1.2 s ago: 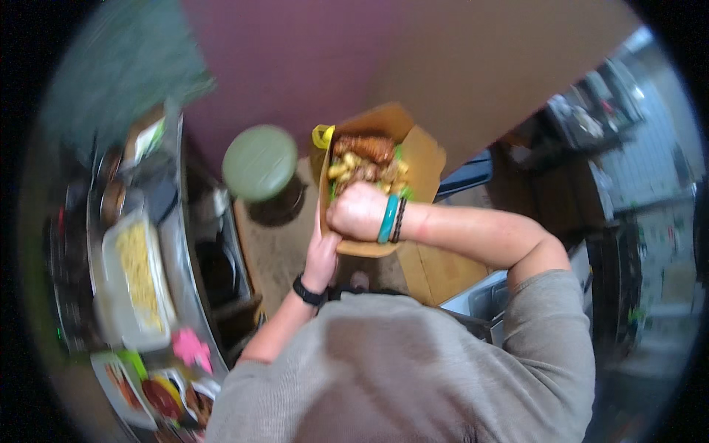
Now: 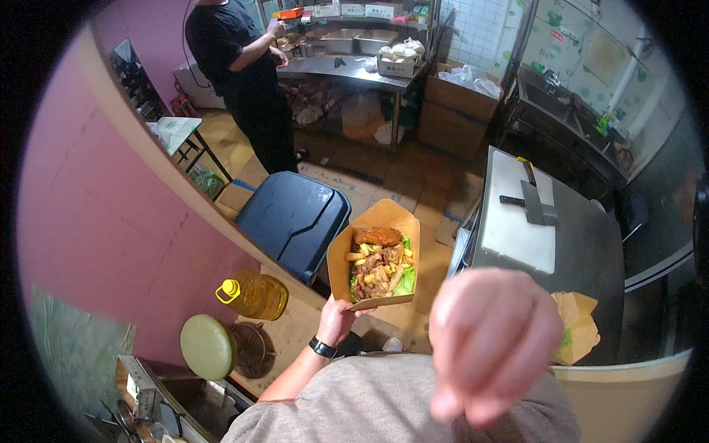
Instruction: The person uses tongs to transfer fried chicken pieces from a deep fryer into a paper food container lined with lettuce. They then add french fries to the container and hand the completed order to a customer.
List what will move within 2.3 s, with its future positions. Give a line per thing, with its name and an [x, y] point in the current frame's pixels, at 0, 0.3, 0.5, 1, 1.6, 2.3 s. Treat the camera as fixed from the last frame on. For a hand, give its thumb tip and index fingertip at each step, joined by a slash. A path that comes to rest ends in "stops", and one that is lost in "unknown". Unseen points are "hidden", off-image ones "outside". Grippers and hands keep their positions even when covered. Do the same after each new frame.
brown paper food box with fried chicken and fries: [377, 260] [350, 174] [339, 132] [316, 107] [341, 51] [341, 51]
left hand: [349, 302]/[348, 277] [337, 215]/[340, 203] [330, 171]/[327, 156] [310, 137]/[312, 133] [353, 98]/[351, 98] [378, 122]/[381, 123]
right hand: [478, 405]/[472, 395] [446, 169]/[442, 162] [464, 187]/[462, 184] [476, 199]/[480, 206] [413, 114]/[406, 113] [378, 123]/[371, 131]

